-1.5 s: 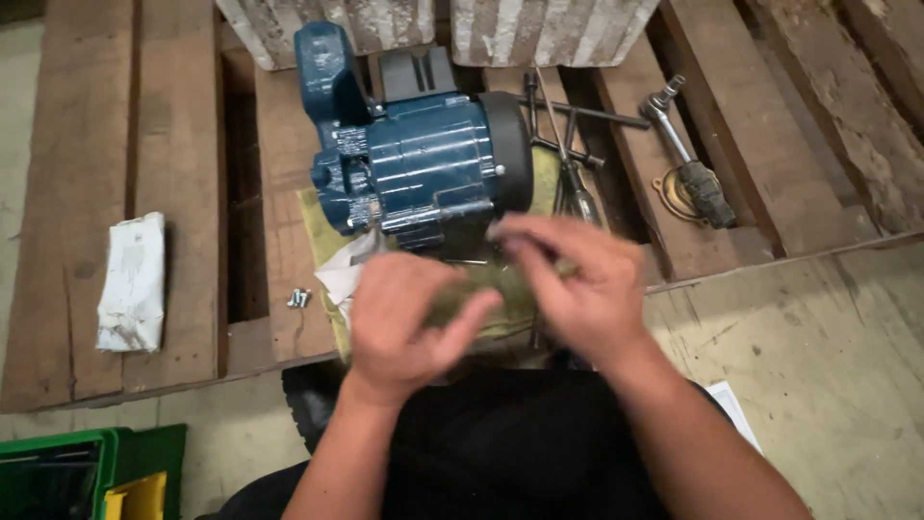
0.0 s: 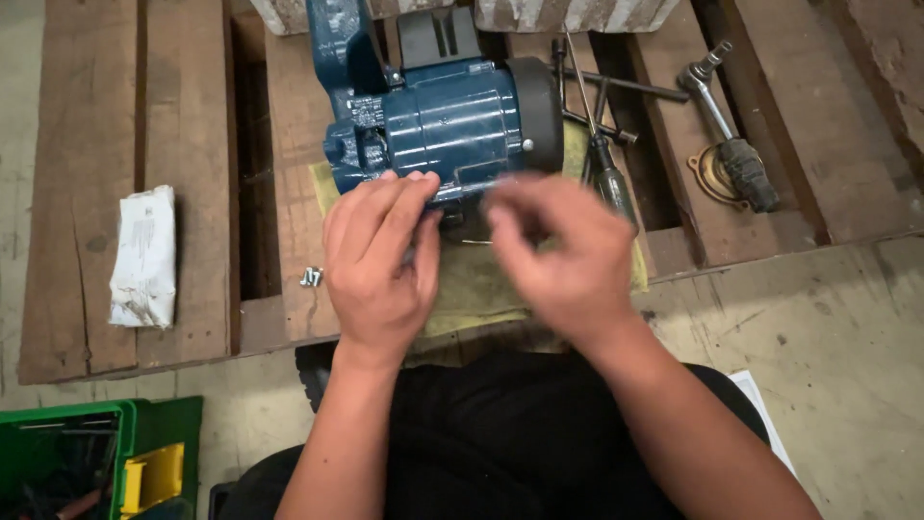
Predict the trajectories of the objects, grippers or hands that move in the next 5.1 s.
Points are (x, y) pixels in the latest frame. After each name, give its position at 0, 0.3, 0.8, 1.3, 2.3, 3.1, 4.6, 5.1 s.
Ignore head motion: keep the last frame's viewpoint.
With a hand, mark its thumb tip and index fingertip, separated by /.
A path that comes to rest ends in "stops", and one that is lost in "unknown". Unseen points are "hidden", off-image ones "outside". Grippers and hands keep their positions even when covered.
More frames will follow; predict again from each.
small piece of sandpaper: hidden (482, 196) (491, 231) (482, 206) (498, 207) hidden hidden (530, 88)
left hand: (439, 205)/(436, 180) (438, 206)/(434, 179) (428, 208)/(434, 183) (427, 207)/(435, 183) (437, 207)/(437, 181) (434, 209)/(433, 181) (426, 210)/(432, 186) (420, 209)/(429, 188)
right hand: (491, 214)/(487, 200) (486, 196)/(476, 181) (505, 220)/(482, 220) (500, 208)/(468, 190) (515, 211)/(489, 191) (514, 139)/(484, 116) (533, 85)/(501, 58) (573, 78)/(563, 48)

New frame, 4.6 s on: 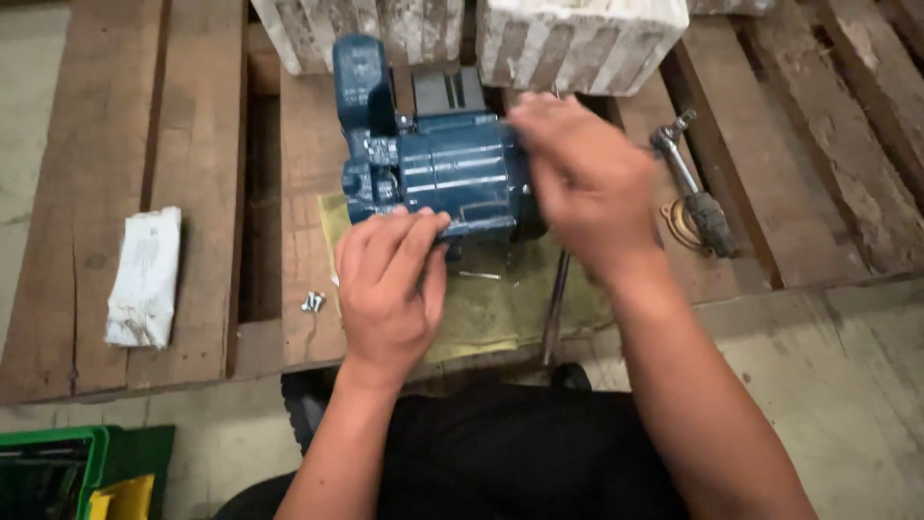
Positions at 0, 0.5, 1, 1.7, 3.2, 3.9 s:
small piece of sandpaper: hidden (533, 142) (482, 210) (573, 229) hidden (492, 298)
left hand: (436, 241)/(444, 220) (430, 240)/(442, 222) (447, 243)/(445, 226) (518, 256)/(490, 180) (513, 187)/(438, 130) (471, 164)/(436, 142)
right hand: (534, 140)/(510, 116) (570, 137)/(562, 112) (509, 224)/(487, 216) (581, 215)/(574, 224) (486, 308)/(508, 315) (482, 317)/(489, 299)

